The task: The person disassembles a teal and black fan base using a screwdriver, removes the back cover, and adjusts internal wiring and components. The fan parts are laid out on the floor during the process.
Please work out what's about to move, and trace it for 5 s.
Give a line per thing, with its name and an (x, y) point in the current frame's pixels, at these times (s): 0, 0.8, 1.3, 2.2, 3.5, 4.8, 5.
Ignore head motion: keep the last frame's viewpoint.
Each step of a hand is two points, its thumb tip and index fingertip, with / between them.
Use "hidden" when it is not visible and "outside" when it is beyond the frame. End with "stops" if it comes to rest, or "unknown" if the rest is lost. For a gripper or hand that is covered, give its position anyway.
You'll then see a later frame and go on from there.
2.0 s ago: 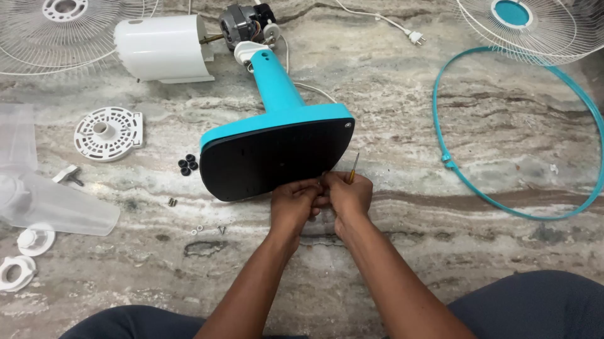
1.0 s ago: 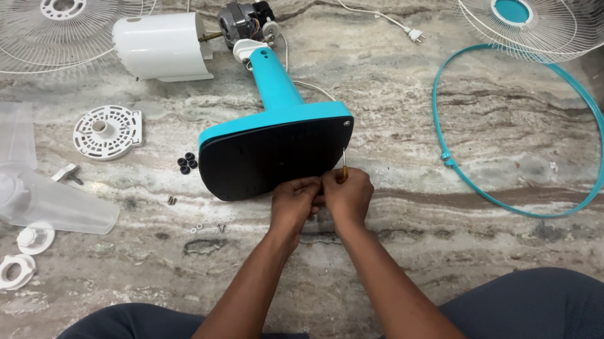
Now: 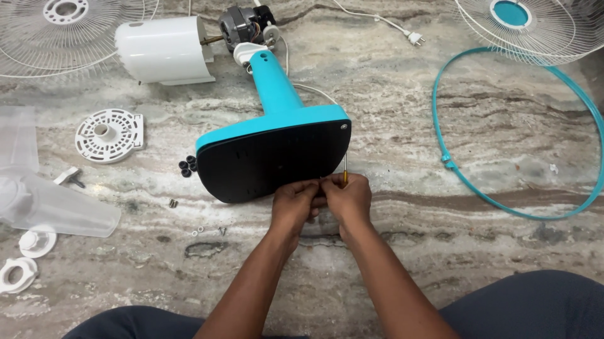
yellow-handled screwdriver: (345, 176) (286, 193) (238, 228) (230, 232) (226, 233) (303, 191) (352, 169)
black fan base cover: (274, 160) (270, 166) (270, 166) (270, 166) (270, 166) (279, 162) (305, 158)
teal fan stand with motor: (281, 103) (271, 107) (271, 107) (271, 107) (271, 107) (274, 103) (278, 88)
left hand: (314, 183)/(325, 184) (260, 195)/(264, 197) (179, 235)/(178, 230) (169, 236)/(169, 233) (186, 244)/(179, 236) (248, 172)/(243, 167) (318, 143)/(318, 117)
right hand: (325, 183)/(321, 185) (268, 198)/(267, 192) (221, 240)/(222, 234) (223, 242)/(227, 237) (220, 242)/(229, 239) (305, 217)/(302, 202) (350, 189)/(346, 177)

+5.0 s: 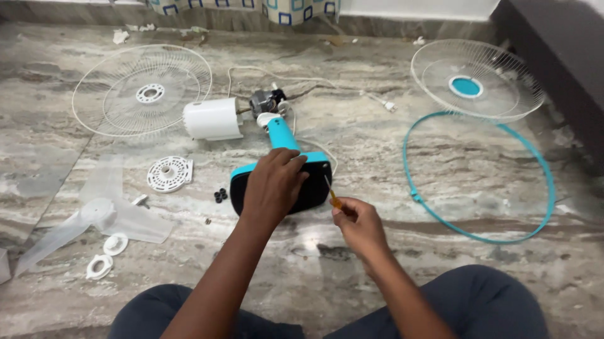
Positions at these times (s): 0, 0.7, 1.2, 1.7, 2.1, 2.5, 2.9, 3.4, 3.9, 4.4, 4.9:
black fan base cover: (300, 188) (264, 198) stops
left hand: (304, 177)/(303, 161) (320, 173)/(320, 163) stops

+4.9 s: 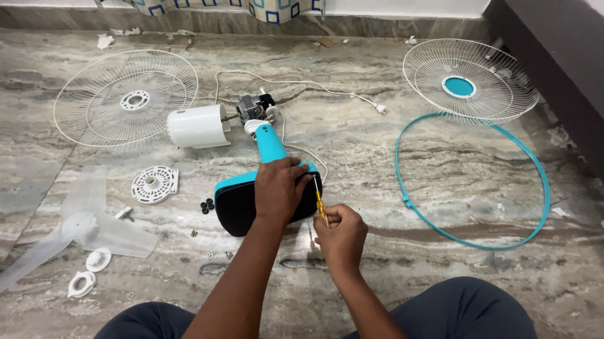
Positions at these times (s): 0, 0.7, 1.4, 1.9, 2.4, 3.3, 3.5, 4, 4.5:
right hand: (317, 214)/(322, 211) (315, 219)/(311, 218) (318, 215)/(329, 212) (322, 213)/(319, 213) (323, 208)/(338, 194) (326, 208)/(327, 193) (324, 205)/(334, 196) (331, 203)/(326, 198) (327, 208)/(337, 197)

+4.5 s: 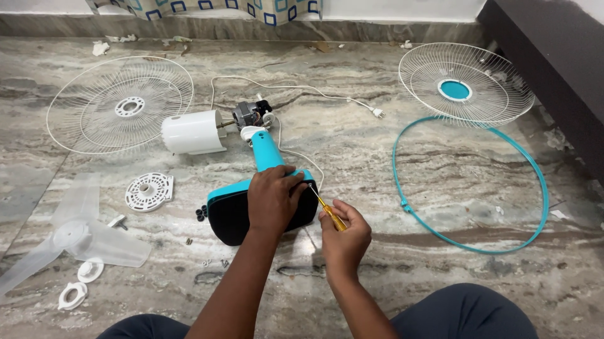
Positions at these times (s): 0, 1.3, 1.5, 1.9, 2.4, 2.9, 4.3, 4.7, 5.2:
yellow-handled screwdriver: (327, 208) (322, 212) (330, 208) (342, 190) (330, 190) (330, 190) (260, 229) (246, 245) (232, 256)
teal fan stand with motor: (268, 160) (268, 159) (269, 159) (268, 160) (268, 161) (267, 161) (251, 168) stops
small metal screw with washer: (310, 186) (310, 185) (309, 185) (309, 185) (309, 186) (309, 187) (234, 245) hidden hidden
left hand: (303, 185)/(301, 174) (303, 184)/(301, 174) (303, 185)/(302, 175) (296, 189)/(302, 175) (294, 187)/(303, 174) (293, 188)/(302, 174) (229, 253)/(233, 241) (181, 252)/(185, 242) (189, 260)/(192, 255)
right hand: (324, 214)/(333, 203) (317, 215)/(322, 207) (327, 215)/(326, 215) (317, 189)/(324, 188) (311, 186)/(315, 186) (312, 185)/(315, 187) (232, 250)/(234, 251) (225, 264)/(230, 261) (225, 266)/(227, 261)

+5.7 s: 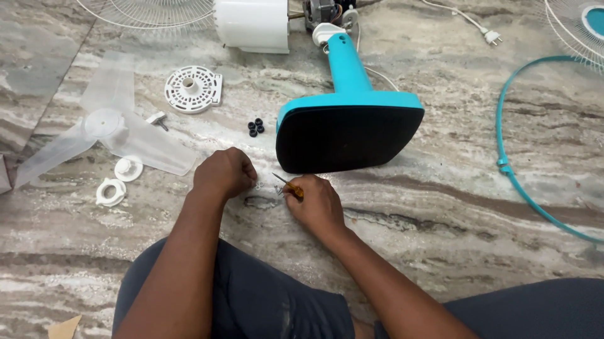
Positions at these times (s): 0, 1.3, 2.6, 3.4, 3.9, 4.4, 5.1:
yellow-handled screwdriver: (291, 186) (291, 185) (292, 184) (292, 183) (290, 183) (321, 170) (423, 148)
left hand: (248, 183)/(251, 180) (255, 185)/(249, 179) (249, 186)/(248, 176) (253, 184)/(249, 176) (265, 172)/(259, 167) (268, 151)/(265, 144) (278, 154)/(271, 140)
right hand: (287, 196)/(288, 193) (286, 196)/(289, 189) (287, 192)/(289, 188) (288, 193)/(289, 190) (287, 191)/(288, 183) (313, 164)/(312, 165) (404, 149)/(400, 140)

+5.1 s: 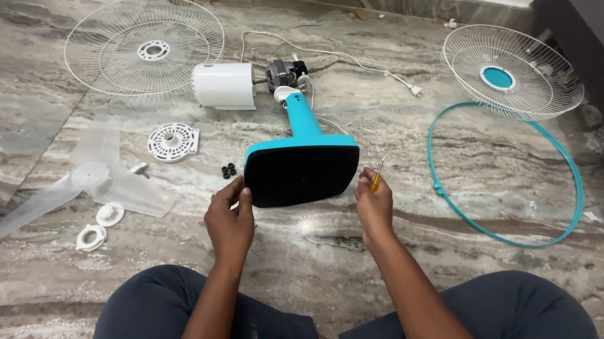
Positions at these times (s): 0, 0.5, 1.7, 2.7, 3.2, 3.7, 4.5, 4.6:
yellow-handled screwdriver: (377, 176) (378, 173) (377, 171) (373, 168) (373, 184) (377, 198) (382, 200) (382, 198)
black fan base cover: (302, 175) (303, 174) (303, 172) (309, 198) (315, 214) (321, 232) (334, 242) (324, 240)
left hand: (246, 188)/(240, 176) (244, 185)/(244, 177) (245, 184)/(244, 180) (245, 198)/(240, 191) (254, 214)/(240, 201) (263, 227)/(257, 220) (283, 240)/(278, 234) (267, 236)/(262, 225)
right hand: (361, 178)/(358, 170) (363, 172)/(356, 168) (358, 173)/(358, 169) (364, 182)/(362, 186) (366, 197)/(367, 202) (366, 215)/(369, 212) (375, 216)/(385, 215) (366, 214)/(375, 214)

